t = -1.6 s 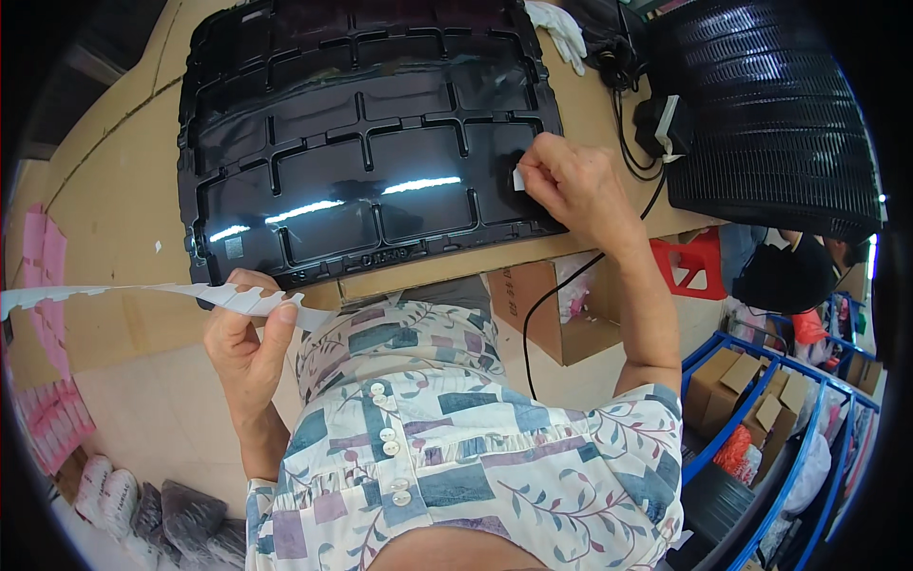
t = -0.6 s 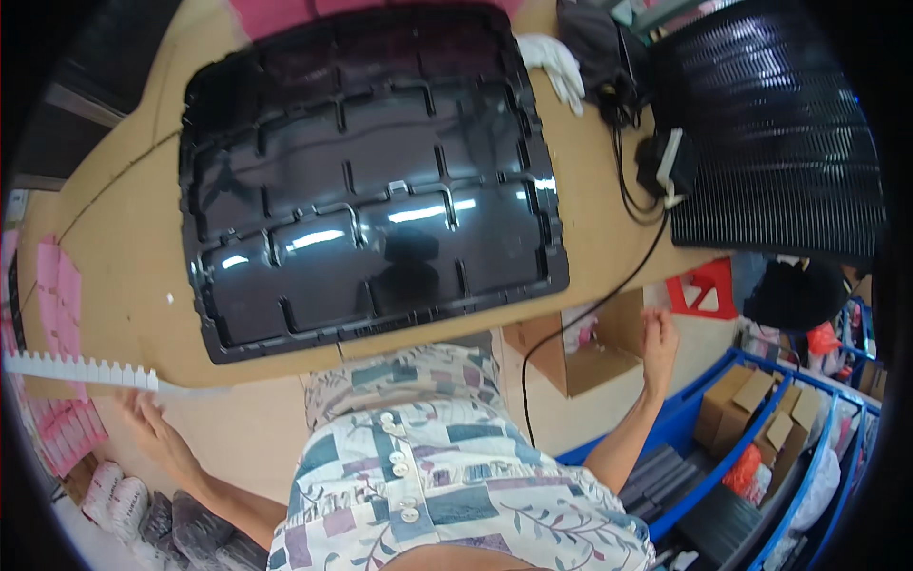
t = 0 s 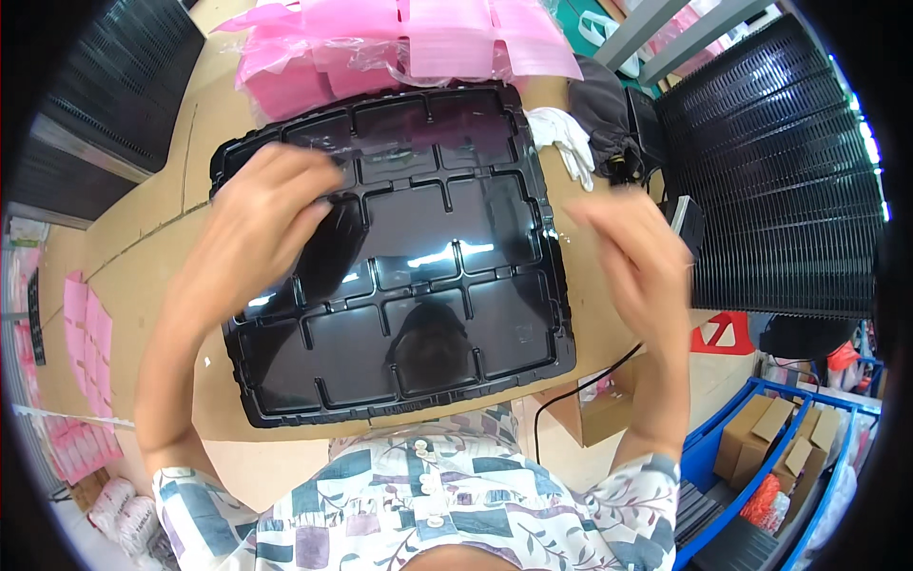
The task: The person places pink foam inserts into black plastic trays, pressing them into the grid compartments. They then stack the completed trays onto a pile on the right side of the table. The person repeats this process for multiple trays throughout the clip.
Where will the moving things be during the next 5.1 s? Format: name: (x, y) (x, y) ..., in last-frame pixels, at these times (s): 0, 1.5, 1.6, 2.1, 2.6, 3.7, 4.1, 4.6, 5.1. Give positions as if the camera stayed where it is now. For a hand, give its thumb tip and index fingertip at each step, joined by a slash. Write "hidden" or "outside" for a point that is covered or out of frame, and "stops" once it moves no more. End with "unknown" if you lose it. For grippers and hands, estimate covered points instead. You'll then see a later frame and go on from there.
pink foam insert sheet: (414, 14) outside outside outside (383, 18) (388, 223) (391, 238) (383, 250) (384, 248)
left hand: (314, 207)/(328, 179) (285, 110)/(265, 89) (387, 159)/(391, 128) (324, 23)/(349, 17) (250, 85)/(252, 76) (274, 346)/(266, 308) (273, 351)/(274, 339) (267, 357)/(261, 345) (263, 352)/(247, 325)
right hand: (604, 237)/(585, 210) outside outside (657, 66)/(656, 81) (587, 99)/(586, 114) (574, 264)/(574, 292) (565, 278)/(565, 293) (554, 296)/(558, 306) (554, 298)/(557, 301)

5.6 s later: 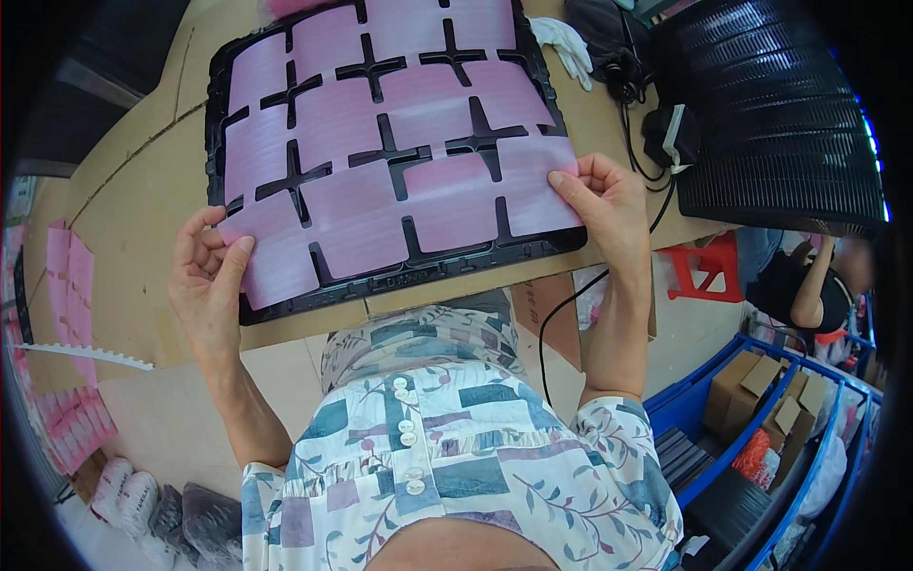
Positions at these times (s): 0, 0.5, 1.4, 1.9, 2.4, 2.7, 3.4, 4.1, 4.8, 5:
left hand: (244, 237)/(222, 207) (239, 252)/(238, 238) (245, 256)/(245, 242) (253, 251)/(250, 234) (253, 245)/(249, 229) (253, 248)/(247, 230) (379, 289)/(359, 217) (315, 320)/(275, 256) (333, 174)/(293, 99) (305, 133)/(270, 78)
right hand: (554, 175)/(556, 180) (566, 174)/(576, 155) (556, 184)/(555, 180) (564, 184)/(564, 178) (563, 185)/(561, 178) (560, 189)/(560, 181) (509, 245)/(522, 176) (535, 267)/(541, 215) (397, 298)/(390, 224) (417, 292)/(416, 230)

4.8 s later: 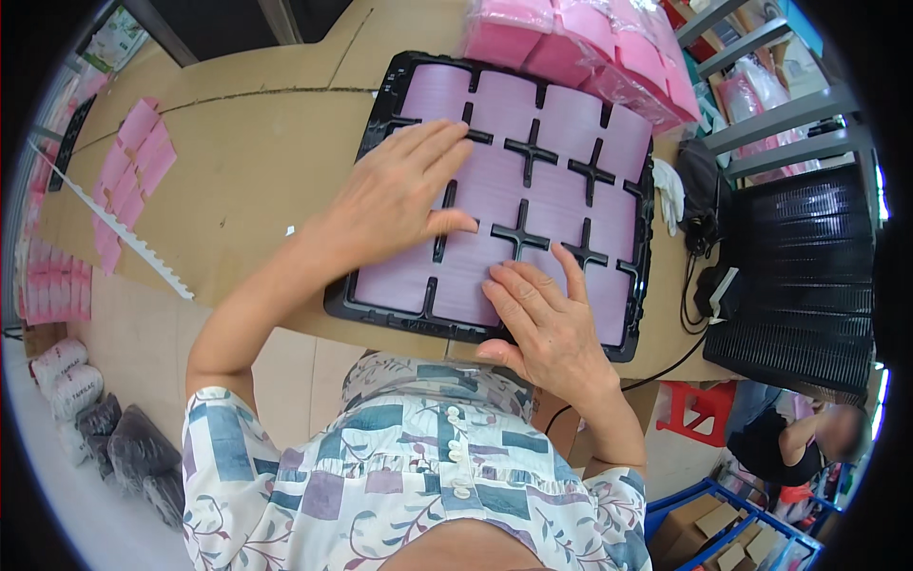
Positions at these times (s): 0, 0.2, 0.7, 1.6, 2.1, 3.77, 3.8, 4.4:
black plastic tray: (525, 197) (525, 197) (525, 197) (525, 197) (525, 197) (581, 259) (605, 264) (868, 381)
pink foam insert sheet: (525, 193) (525, 193) (525, 193) (525, 193) (525, 193) (583, 241) (607, 245) hidden
left hand: (471, 227)/(465, 144) (450, 174)/(440, 108) (455, 169)/(450, 101) (433, 145)/(426, 94) (456, 149)/(459, 97) (277, 291)/(277, 205) (276, 309)/(284, 213) (835, 317)/(842, 224)
right hand: (480, 351)/(499, 290) (497, 352)/(516, 303) (571, 168)/(593, 141) (621, 177)/(632, 158) (615, 178)/(621, 150) (608, 467)/(630, 452) (616, 482)/(635, 472) (789, 507)/(804, 505)

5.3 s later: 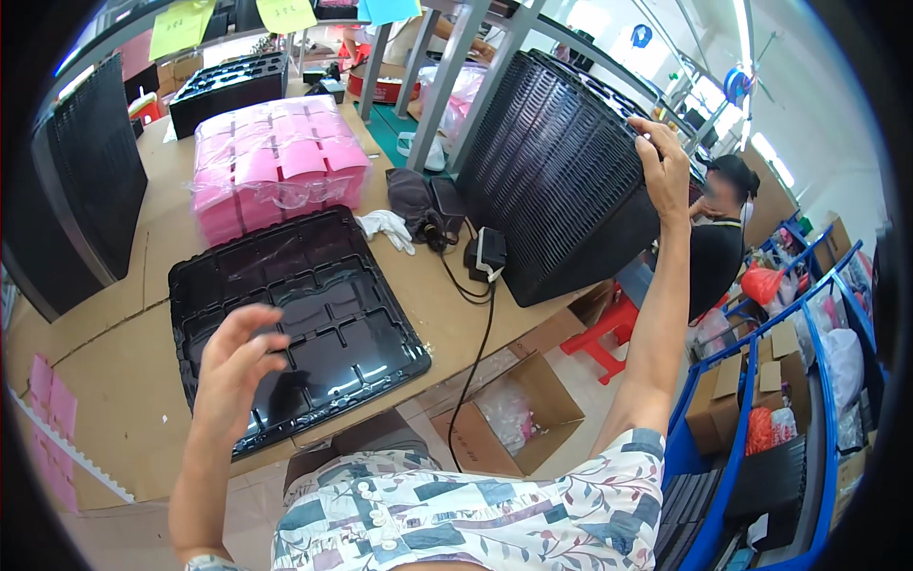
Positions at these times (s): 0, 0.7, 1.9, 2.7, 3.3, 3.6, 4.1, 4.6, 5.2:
long white strip of adhesive tabs: (66, 448) (66, 448) (119, 408) (122, 421) (136, 405) (126, 442) (149, 403) stops
small white adhesive tab: hidden hidden (190, 446) (188, 428) (211, 430) (235, 421) stops
left hand: (264, 340)/(268, 313) (168, 426)/(157, 409) (172, 440)/(169, 434) (192, 434)/(175, 420) (188, 442)/(167, 433) (195, 461)/(197, 456) (205, 439)/(204, 428) stops
right hand: (638, 137)/(636, 122) (620, 149)/(629, 128) (193, 435)/(198, 434) (202, 425)/(197, 419) (210, 415)/(214, 413) (232, 408)/(237, 402) (238, 417)/(243, 404) (237, 408)/(241, 402) (244, 418)/(244, 411)

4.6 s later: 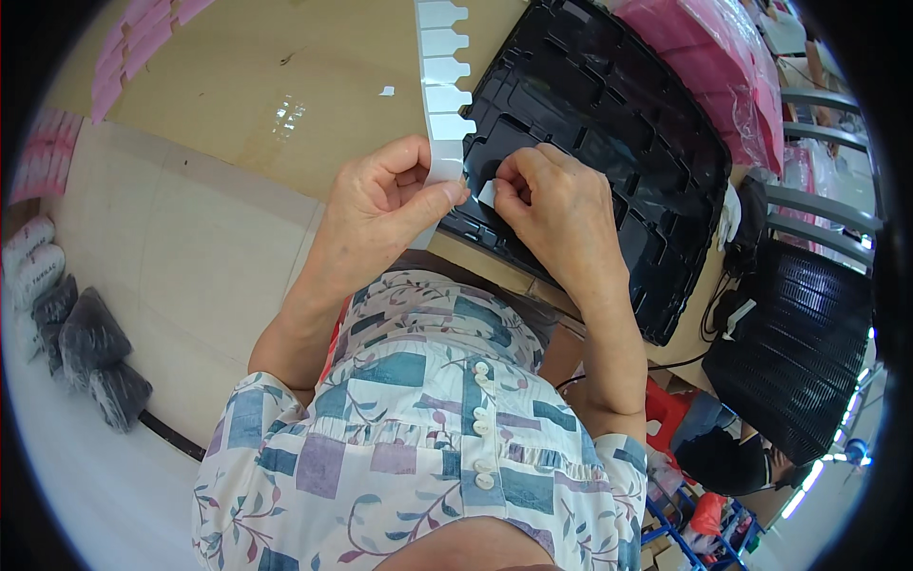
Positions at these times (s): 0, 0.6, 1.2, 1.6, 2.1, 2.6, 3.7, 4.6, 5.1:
long white strip of adhesive tabs: (442, 71) (436, 68) (434, 68) (425, 71) (432, 47) (348, 36) (403, 10) outside outside
small white adhesive tab: (486, 193) (485, 200) (482, 195) (544, 173) hidden hidden hidden hidden hidden
small white adhesive tab: hidden hidden hidden hidden (459, 151) (472, 186) (495, 219) (566, 25) (564, 29)
left hand: (454, 191)/(465, 166) (452, 185)/(463, 163) (451, 184)/(460, 165) (447, 180)/(457, 166) (472, 217)/(464, 202) (471, 152)/(466, 138) (490, 186)/(483, 123) (473, 207)/(468, 146) (478, 209)/(475, 148)
right hand: (505, 183)/(516, 182) (503, 203)/(516, 199) (497, 199)/(508, 195) (563, 168)/(556, 169) (495, 171)/(484, 156) (488, 183)/(491, 178) (544, 203)/(549, 201) (571, 27)/(584, 28) (577, 25)/(584, 27)

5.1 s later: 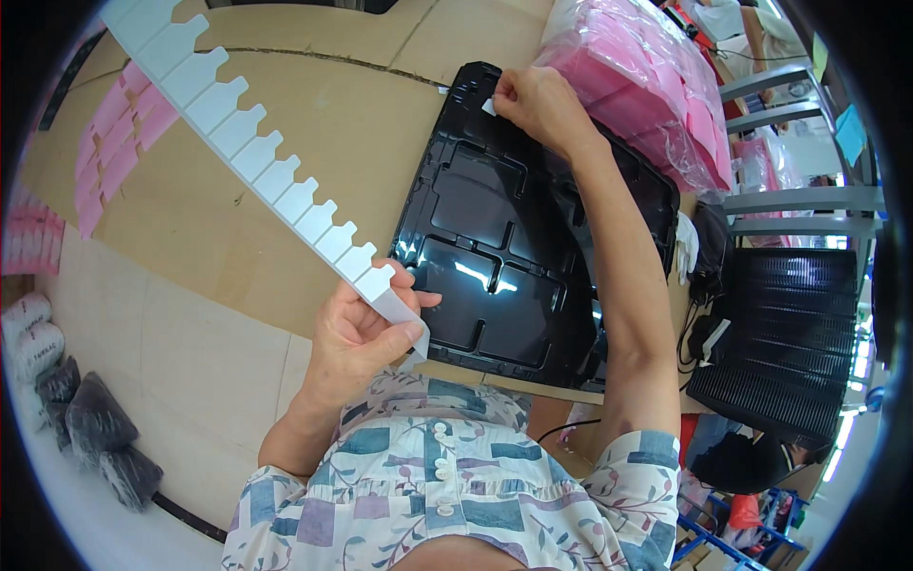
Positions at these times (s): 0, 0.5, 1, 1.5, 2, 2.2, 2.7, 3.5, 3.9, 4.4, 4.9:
long white strip of adhesive tabs: (228, 128) (234, 132) (318, 137) (323, 140) (247, 166) (207, 404) (272, 261) (287, 290) (291, 286) (291, 276) (302, 241)
small white adhesive tab: hidden hidden (413, 254) (427, 260) (527, 265) (663, 202) (648, 202) (648, 202) (648, 201) (668, 220) (690, 244)
left hand: (416, 325)/(406, 271) (415, 332)/(404, 276) (447, 303)/(421, 223) (416, 262)/(414, 240) (405, 307)/(407, 302) (429, 413)/(424, 403) (407, 309)/(395, 305) (398, 310)/(387, 313) (401, 308)/(389, 311) (403, 305)/(388, 309) (407, 302)/(403, 279)
right hand: (500, 100)/(509, 99) (483, 112)/(488, 108) (487, 232)/(475, 239) (438, 278)/(442, 272) (555, 255)/(557, 253) (672, 204)/(668, 207) (654, 199)/(657, 198) (657, 196)/(657, 192) (652, 200)/(658, 199) (649, 194)/(656, 194) (691, 239)/(689, 235)

